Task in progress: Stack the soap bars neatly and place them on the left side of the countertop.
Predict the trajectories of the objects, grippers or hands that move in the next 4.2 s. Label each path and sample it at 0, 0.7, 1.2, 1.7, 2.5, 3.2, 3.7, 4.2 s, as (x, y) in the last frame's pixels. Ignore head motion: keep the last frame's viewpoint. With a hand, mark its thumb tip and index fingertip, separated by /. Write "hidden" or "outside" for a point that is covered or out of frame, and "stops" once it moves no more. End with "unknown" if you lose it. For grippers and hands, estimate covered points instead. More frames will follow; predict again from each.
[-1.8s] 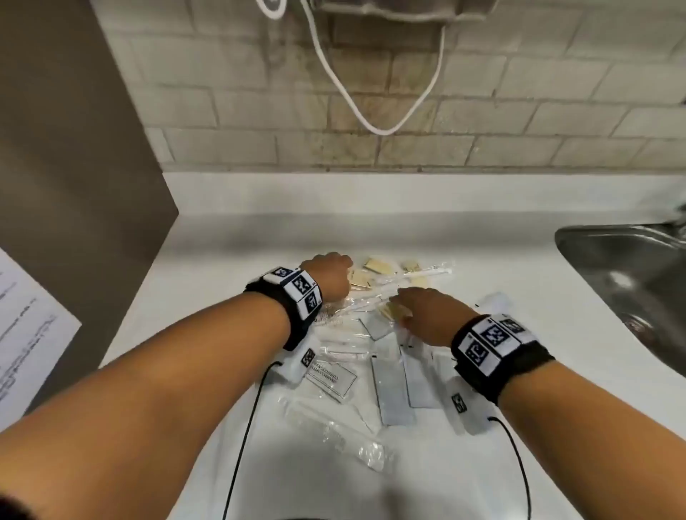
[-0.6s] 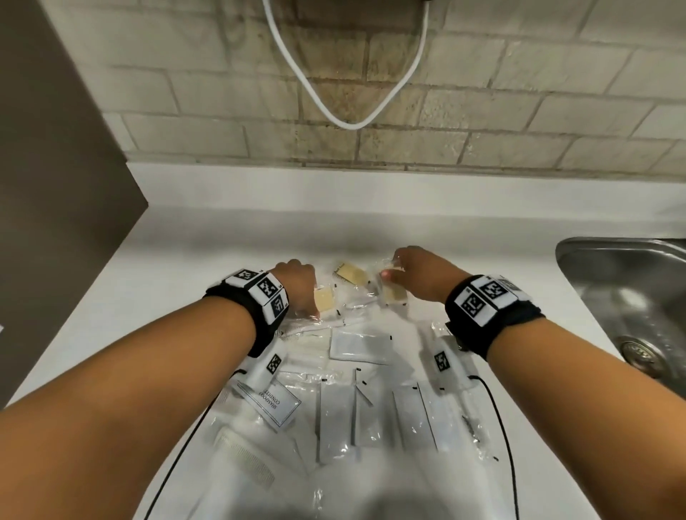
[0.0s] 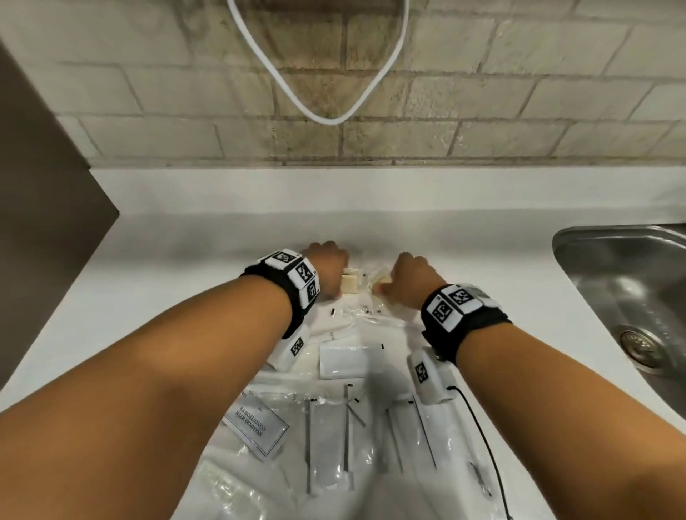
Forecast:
wrapped cream soap bars: (348, 282) (310, 259) (300, 304) (249, 295) (143, 292) (140, 313) (134, 319) (105, 322)
wrapped cream soap bar: (349, 275) (362, 268) (337, 341) (309, 316) (211, 313) (215, 319) hidden hidden
wrapped cream soap bar: (382, 284) (394, 269) (376, 295) (351, 332) (255, 324) (267, 331) (207, 327) (178, 287)
left hand: (337, 295)/(340, 271) (332, 286)/(314, 259) (342, 334)/(341, 308) (296, 309)/(284, 284) (183, 314)/(175, 291) (182, 331)/(174, 304) (182, 326)/(169, 306) (107, 328)/(126, 317)
right hand: (375, 283)/(399, 271) (376, 285)/(372, 269) (382, 341)/(354, 329) (323, 331)/(314, 319) (219, 341)/(232, 329) (252, 294)/(249, 284) (201, 321)/(214, 284) (178, 276)/(188, 273)

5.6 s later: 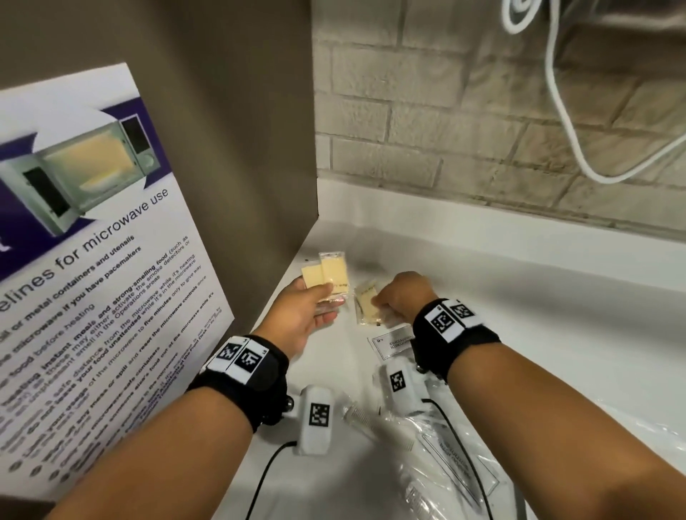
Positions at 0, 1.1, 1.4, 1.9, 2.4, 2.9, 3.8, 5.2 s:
wrapped cream soap bars: (327, 274) (339, 283) (366, 293) (391, 275) (376, 299) (370, 305) (359, 300) (363, 306)
left hand: (331, 285)/(332, 279) (339, 291)/(347, 278) (362, 300)/(363, 283) (382, 268)/(375, 262) (348, 291)/(342, 292) (365, 296)/(360, 303) (360, 310)/(359, 284) (353, 312)/(358, 287)
right hand: (376, 292)/(377, 294) (372, 303)/(379, 287) (373, 262)/(370, 257) (397, 280)/(416, 281) (378, 292)/(388, 299) (361, 298)/(378, 306) (364, 314)/(357, 283) (371, 316)/(366, 290)

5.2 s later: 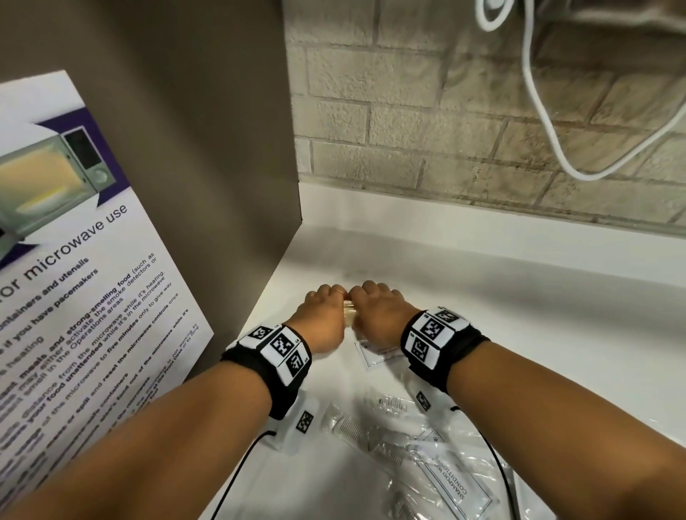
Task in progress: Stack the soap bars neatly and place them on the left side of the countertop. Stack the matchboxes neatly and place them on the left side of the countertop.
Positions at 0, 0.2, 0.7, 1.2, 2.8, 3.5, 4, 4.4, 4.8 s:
wrapped cream soap bars: (349, 312) (351, 297) (339, 270) (359, 299) (336, 231) (331, 238) (337, 227) (331, 235) (331, 235)
left hand: (339, 319)/(344, 293) (346, 301)/(335, 256) (361, 264)/(364, 263) (373, 287)/(380, 283) (331, 232)/(329, 233) unknown
right hand: (358, 322)/(352, 296) (361, 306)/(362, 283) (354, 293)/(370, 243) (353, 326)/(328, 267) (333, 233)/(336, 232) (334, 235)/(334, 234) (364, 246)/(373, 255) (417, 358)/(418, 341) (526, 460)/(516, 431)

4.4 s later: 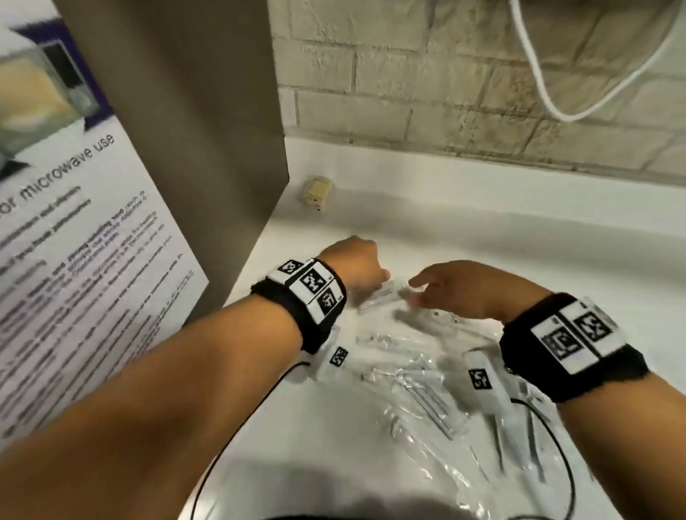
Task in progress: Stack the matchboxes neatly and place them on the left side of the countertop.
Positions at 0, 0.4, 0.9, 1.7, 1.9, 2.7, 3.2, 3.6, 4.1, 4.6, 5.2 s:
bunch of white sachets: (427, 397) (427, 397) (450, 409) (478, 332) (529, 345) (532, 359) (563, 320) (578, 335) (553, 337) (545, 317) (520, 300)
small bunch of white sachets: hidden hidden (496, 413) outside outside (585, 379) outside outside (616, 313) outside (665, 301)
left hand: (386, 271)/(371, 256) (389, 303)/(373, 292) (456, 435)/(475, 401) (517, 366)/(494, 340) (557, 363)/(529, 345) (541, 372)/(535, 338) (602, 327)/(605, 301) (631, 334)/(635, 322) (623, 364)/(624, 327) (579, 346)/(582, 316) (553, 336)/(554, 297)
right hand: (406, 295)/(407, 283) (503, 375)/(495, 355) (538, 450)/(478, 426) (678, 323)/outside outside (609, 431)/(598, 415) outside outside/(667, 283) (617, 287)/(599, 248) outside/(677, 265) (648, 293)/(647, 291)

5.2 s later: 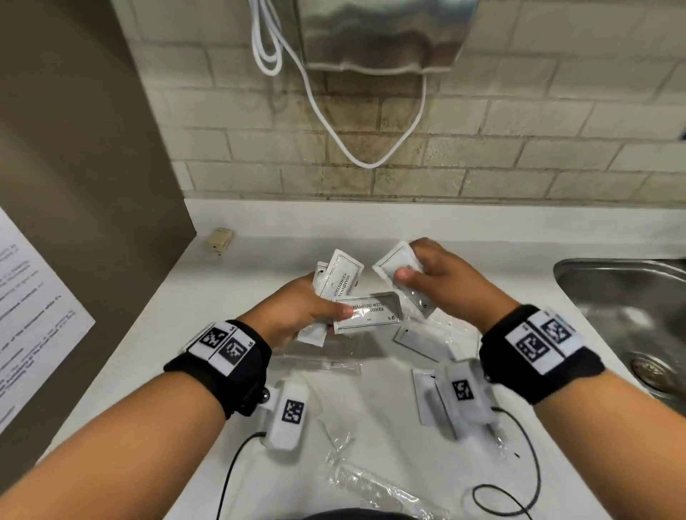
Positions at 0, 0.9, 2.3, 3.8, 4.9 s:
bunch of white sachets: (341, 295) (331, 317) (350, 299) (327, 321) (200, 334)
small bunch of white sachets: (404, 274) (383, 282) (397, 289) hidden hidden
left hand: (352, 314)/(357, 287) (348, 300)/(354, 296) (363, 311)/(360, 288) (342, 282)/(357, 282) (208, 317)/(195, 283)
right hand: (393, 271)/(394, 270) (375, 271)/(369, 271) (384, 282)/(374, 277) (327, 369)/(303, 254) (195, 347)/(193, 345)

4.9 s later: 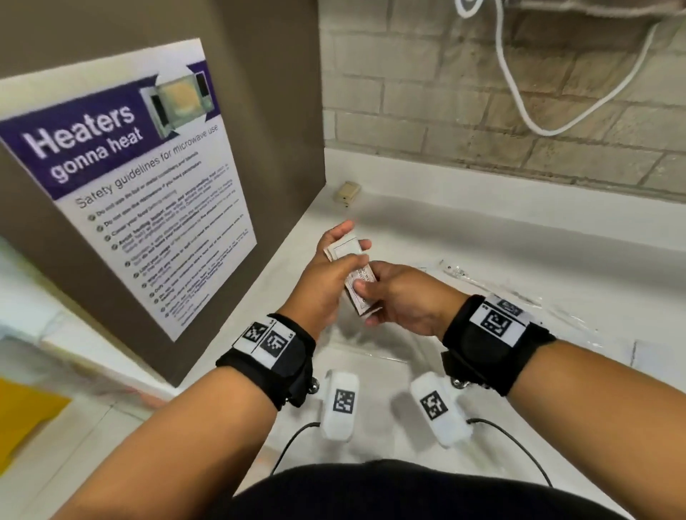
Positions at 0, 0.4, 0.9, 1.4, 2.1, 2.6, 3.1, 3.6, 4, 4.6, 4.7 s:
bunch of white sachets: (354, 273) (286, 336) (291, 354) (372, 253) (395, 234) (397, 231) (396, 229) (397, 230) (390, 209) (392, 195) (393, 195)
left hand: (364, 259)/(354, 226) (284, 345)/(278, 302) (282, 362)/(279, 333) (362, 244)/(355, 239) (380, 227)/(378, 231) (386, 242)/(392, 224) (385, 243)/(395, 215) (385, 232)/(390, 222) (371, 210)/(383, 205) (376, 195)/(385, 189) (376, 195)/(385, 180)
right hand: (351, 283)/(346, 282) (305, 347)/(299, 326) (304, 358)/(294, 343) (383, 252)/(378, 250) (406, 228)/(408, 237) (403, 245)/(404, 228) (401, 246)/(402, 225) (409, 235)/(407, 226) (403, 211)/(399, 205) (403, 203)/(398, 188) (403, 208)/(404, 189)

